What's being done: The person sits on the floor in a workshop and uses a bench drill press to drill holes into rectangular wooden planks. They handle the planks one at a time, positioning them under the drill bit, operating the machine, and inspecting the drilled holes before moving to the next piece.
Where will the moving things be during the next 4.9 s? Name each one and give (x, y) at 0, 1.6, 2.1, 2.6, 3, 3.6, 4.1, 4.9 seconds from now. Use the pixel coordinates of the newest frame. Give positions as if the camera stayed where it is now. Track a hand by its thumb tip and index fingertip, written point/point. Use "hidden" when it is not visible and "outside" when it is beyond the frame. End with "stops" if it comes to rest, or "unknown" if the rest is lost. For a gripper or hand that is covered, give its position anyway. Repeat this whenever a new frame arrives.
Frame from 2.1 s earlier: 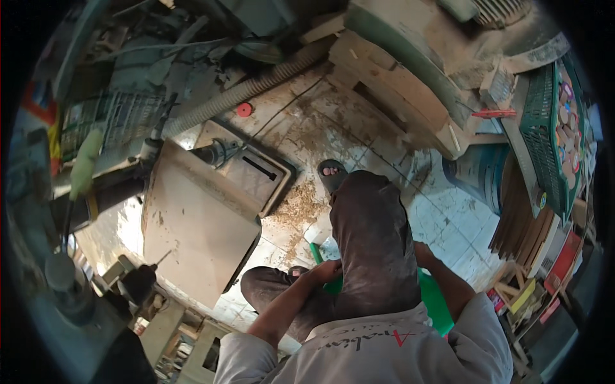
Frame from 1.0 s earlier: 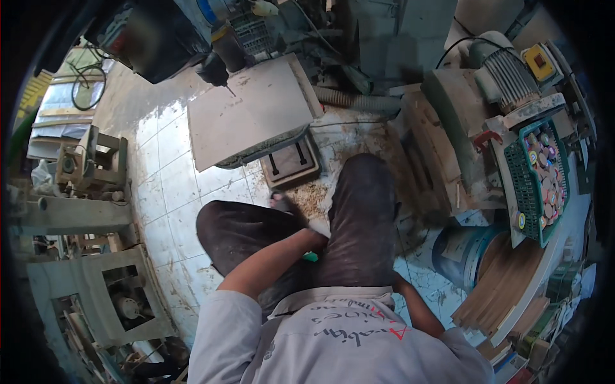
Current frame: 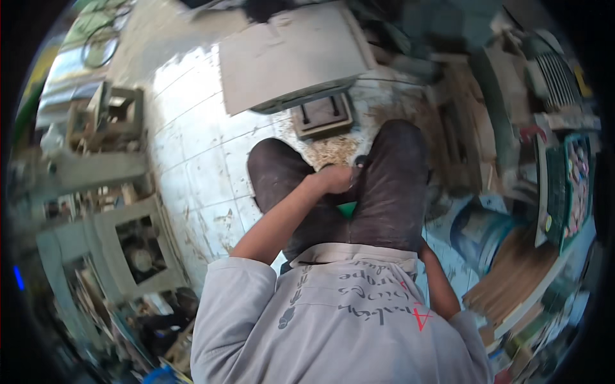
wooden drilling jig with edge strips: (531, 300) (531, 300) (531, 300) (531, 300) (531, 300) (531, 300) (546, 290) (549, 284)
green plastic chair: (354, 226) hidden hidden hidden hidden (428, 294) (428, 294) hidden
right hand: (407, 233)/(402, 232) (444, 197)/(451, 180) (440, 196)/(446, 178) (430, 189)/(434, 172) (398, 184)/(399, 165) (452, 208)/(461, 188) (530, 293)/(541, 299) (526, 297)/(533, 302)

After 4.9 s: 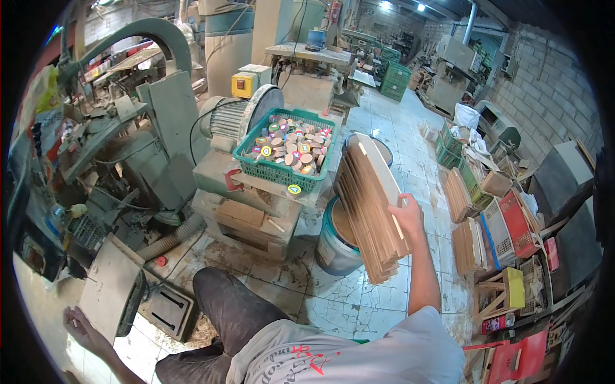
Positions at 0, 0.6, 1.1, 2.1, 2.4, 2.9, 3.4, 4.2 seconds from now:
wooden drilling jig with edge strips: (383, 180) (279, 182) (209, 259) (193, 287) (197, 282) (195, 287) (187, 305) (191, 304)
wooden plank with drilled holes: hidden (381, 198) (381, 198) (379, 191) (404, 166) (325, 159) (268, 256) (255, 278)
left hand: (74, 310)/(68, 307) (199, 272)/(197, 248) (197, 252)/(195, 239) (169, 282)/(187, 265) (167, 279)/(187, 262) (169, 285)/(192, 267) (161, 305)/(181, 285) (161, 311)/(177, 295)
right hand: (390, 209)/(402, 197) (348, 251)/(297, 248) (276, 282)/(257, 279) (392, 203)/(397, 194) (421, 186)/(394, 179) (363, 204)/(324, 208) (302, 267)/(302, 272) (274, 283)/(275, 281)

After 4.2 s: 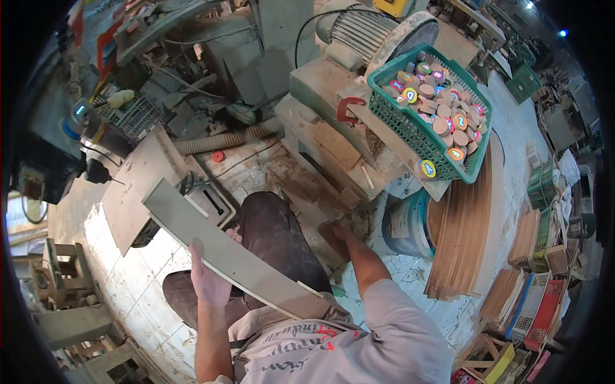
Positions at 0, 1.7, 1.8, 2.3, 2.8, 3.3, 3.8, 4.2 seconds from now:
wooden drilling jig with edge strips: (229, 257) (228, 268) (228, 269) (205, 262) (202, 256) (208, 243) stops
wooden plank with drilled holes: (312, 211) (338, 291) (338, 291) hidden hidden hidden hidden hidden
plain wooden plank: (494, 216) (533, 187) (532, 188) (387, 161) (325, 183) (223, 234) (215, 235) (215, 235)
left hand: (189, 245)/(216, 228) (179, 259)/(204, 233) (180, 260)/(207, 234) (163, 261)/(204, 233) (157, 251)/(197, 220) (166, 251)/(206, 220) stops
right hand: (329, 224)/(330, 221) (521, 264)/(502, 233) (519, 265)/(498, 232) (433, 252)/(367, 248) (333, 275)/(330, 226) (285, 293)/(286, 249) (285, 290)/(273, 265) (282, 294)/(271, 268)

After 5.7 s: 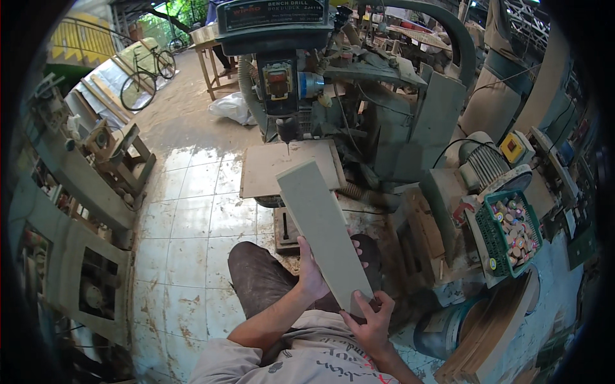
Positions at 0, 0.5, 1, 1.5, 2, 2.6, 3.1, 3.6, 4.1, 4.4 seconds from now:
wooden drilling jig with edge strips: (327, 240) (316, 243) (301, 250) (299, 253) (303, 239) (303, 235) (301, 226) (345, 238) (342, 241) (301, 255)
plain wooden plank: (327, 240) (316, 243) (301, 250) (299, 254) (304, 238) (304, 234) (301, 226) (346, 238) (343, 241) (301, 255)
left hand: (294, 236)/(348, 231) (280, 242)/(340, 236) (253, 230)/(299, 214) (241, 229)/(281, 208) (256, 212)/(297, 197) (264, 215)/(305, 207) (270, 234)/(317, 218) (326, 246)/(333, 238) (320, 233)/(321, 223) (263, 187)/(247, 166)
right hand: (343, 317)/(357, 296) (338, 321)/(350, 299) (347, 323)/(379, 290) (353, 326)/(381, 293) (353, 322)/(373, 288) (352, 322)/(372, 291) (351, 314)/(371, 282) (364, 294)/(359, 295) (361, 303)/(359, 300) (360, 326)/(362, 320)

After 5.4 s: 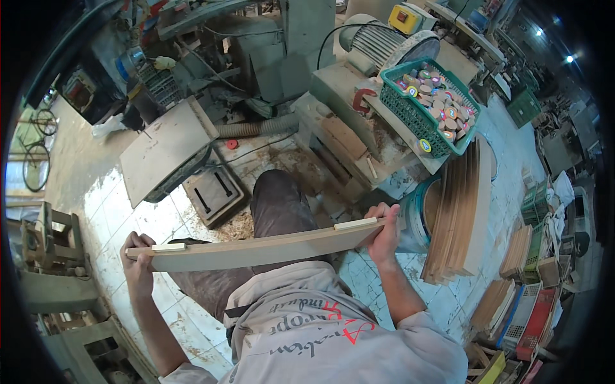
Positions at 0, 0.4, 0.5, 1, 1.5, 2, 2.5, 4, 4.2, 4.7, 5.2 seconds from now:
wooden drilling jig with edge strips: (259, 248) (231, 219) (228, 210) (226, 214) (231, 223) (201, 177) (129, 262) (177, 280) (187, 261) (174, 202) (182, 202)
plain wooden plank: (259, 253) (231, 219) (228, 210) (228, 212) (234, 220) (203, 175) (130, 266) (185, 296) (186, 265) (173, 203) (180, 203)
left hand: (142, 255)/(142, 251) (118, 225)/(126, 196) (133, 219)/(135, 193) (171, 215)/(149, 179) (196, 221)/(148, 182) (229, 220)/(220, 203) (101, 275)/(121, 254) (178, 249)/(181, 254) (200, 247)/(214, 251) (212, 221)/(154, 181) (222, 219)/(168, 180)
right hand: (398, 206)/(376, 225) (357, 194)/(340, 203) (350, 197)/(332, 206) (321, 219)/(314, 225) (278, 230)/(277, 231) (246, 225)/(240, 222) (248, 289)/(240, 268) (196, 306)/(181, 294) (191, 286)/(181, 267) (178, 176)/(186, 153) (184, 190)/(186, 164)

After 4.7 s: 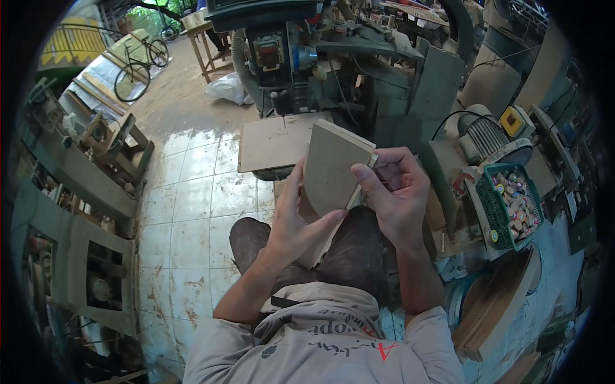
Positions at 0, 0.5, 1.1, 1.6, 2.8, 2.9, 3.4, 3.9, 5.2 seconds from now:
wooden drilling jig with edge strips: (329, 187) (333, 191) (336, 194) (320, 202) (291, 200) (291, 197) (280, 198) (280, 197) hidden
plain wooden plank: (327, 187) (331, 191) (334, 194) (321, 205) (292, 202) (292, 198) (281, 200) (280, 199) hidden
left hand: (341, 217)/(307, 163) (348, 219)/(317, 169) (346, 213)/(325, 176) (331, 213)/(324, 199) (275, 211)/(264, 199) (281, 218)/(273, 209) (274, 217)/(265, 202) (273, 220)/(264, 203) unknown
right hand: (358, 172)/(368, 161) (356, 184)/(361, 167) (368, 181)/(370, 169) (376, 190)/(377, 167) (316, 245)/(309, 238) (308, 246)/(303, 239) (361, 45)/(355, 45) outside outside

